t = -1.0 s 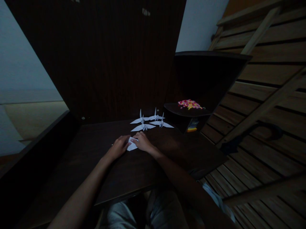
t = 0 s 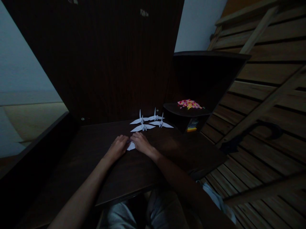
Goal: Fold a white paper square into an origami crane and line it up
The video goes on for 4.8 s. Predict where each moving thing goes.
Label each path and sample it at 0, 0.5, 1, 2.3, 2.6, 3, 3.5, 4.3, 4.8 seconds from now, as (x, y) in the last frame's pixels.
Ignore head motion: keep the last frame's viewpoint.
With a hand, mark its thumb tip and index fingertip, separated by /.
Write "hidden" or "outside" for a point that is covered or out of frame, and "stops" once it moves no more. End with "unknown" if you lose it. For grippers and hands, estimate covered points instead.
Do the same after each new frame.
left hand: (129, 143)/(129, 143) (128, 144)/(129, 146) (129, 144)/(130, 148) (127, 143)/(127, 144) (126, 142)/(127, 143) (132, 148)/(135, 145) (130, 147)/(132, 146) (127, 143)/(128, 143) (123, 146)/(129, 145)
right hand: (133, 141)/(130, 142) (136, 145)/(133, 144) (132, 146)/(133, 143) (133, 141)/(133, 142) (135, 139)/(134, 141) (135, 138)/(134, 140) (130, 147)/(128, 146) (130, 143)/(130, 141) (133, 143)/(126, 142)

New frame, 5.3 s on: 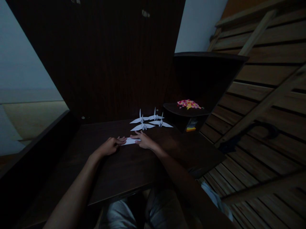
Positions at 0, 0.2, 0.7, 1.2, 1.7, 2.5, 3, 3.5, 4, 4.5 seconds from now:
left hand: (121, 146)/(128, 144) (125, 147)/(129, 143) (128, 145)/(130, 142) (126, 140)/(127, 142) (126, 140)/(127, 141) (121, 142)/(129, 140) (129, 142)/(131, 142) (129, 141)/(128, 143) (129, 140)/(128, 142) (129, 143)/(131, 137)
right hand: (136, 142)/(128, 138) (134, 144)/(128, 140) (132, 141)/(127, 139) (132, 139)/(130, 137) (132, 137)/(132, 138) (129, 139)/(132, 139) (133, 142)/(131, 142) (132, 141)/(132, 142) (132, 141)/(132, 141) (133, 139)/(133, 140)

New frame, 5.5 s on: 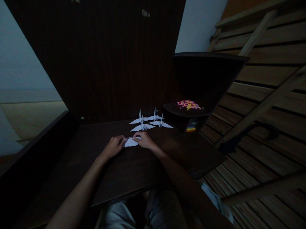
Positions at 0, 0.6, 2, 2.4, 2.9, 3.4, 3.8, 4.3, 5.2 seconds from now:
left hand: (128, 139)/(126, 143) (128, 141)/(129, 142) (132, 149)/(133, 140) (130, 144)/(128, 131) (130, 136)/(131, 132) (130, 137)/(129, 136) (131, 137)/(129, 135) (130, 135)/(130, 132) (129, 135)/(127, 135)
right hand: (133, 139)/(131, 139) (133, 141)/(132, 141) (133, 140)/(133, 140) (134, 131)/(137, 128) (131, 135)/(133, 134) (131, 135)/(133, 133) (131, 135)/(133, 133) (131, 135)/(132, 134) (130, 138)/(130, 135)

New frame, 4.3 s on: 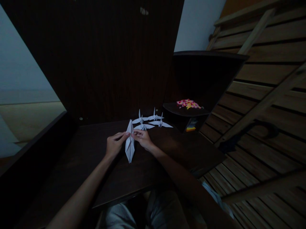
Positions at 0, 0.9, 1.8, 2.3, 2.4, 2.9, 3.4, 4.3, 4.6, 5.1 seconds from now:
left hand: (130, 135)/(129, 133) (128, 135)/(127, 136) (128, 135)/(125, 134) (127, 133)/(123, 134) (127, 133)/(123, 133) (129, 134)/(127, 133) (130, 135)/(128, 135) (126, 133)/(124, 133) stops
right hand: (131, 136)/(132, 134) (130, 138)/(130, 135) (131, 135)/(132, 133) (126, 141)/(126, 138) (126, 141)/(127, 138) (127, 139)/(128, 137) (127, 139)/(128, 138) (125, 144)/(127, 139) (127, 142)/(129, 136) (126, 144)/(129, 135)

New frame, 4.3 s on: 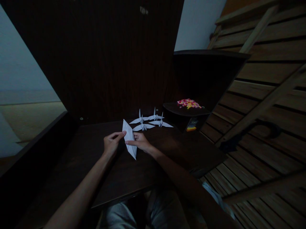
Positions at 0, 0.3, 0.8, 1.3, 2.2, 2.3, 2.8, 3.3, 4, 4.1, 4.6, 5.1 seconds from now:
folded white origami paper: (130, 139) (131, 137) (130, 135) (127, 132) (121, 130) (124, 132) (128, 134) (129, 136) (129, 133) (129, 133) (129, 131) (128, 130)
left hand: (126, 133)/(124, 132) (129, 134)/(128, 133) (127, 133)/(125, 133) (125, 132)/(123, 131) (127, 133)/(124, 131) (128, 135)/(126, 132) (131, 138)/(131, 134) (132, 138)/(131, 138) (131, 137)/(123, 126) (131, 137)/(127, 131) (133, 142)/(129, 131) (132, 143)/(127, 129)
right hand: (126, 144)/(127, 138) (127, 142)/(129, 136) (126, 144)/(130, 135) (126, 145)/(131, 131) (128, 136)/(128, 140) (129, 134)/(130, 138) (129, 134)/(132, 138) (130, 133)/(133, 136) (131, 135)/(133, 133) (131, 135)/(131, 134) (131, 137)/(130, 131) (130, 141)/(129, 130)

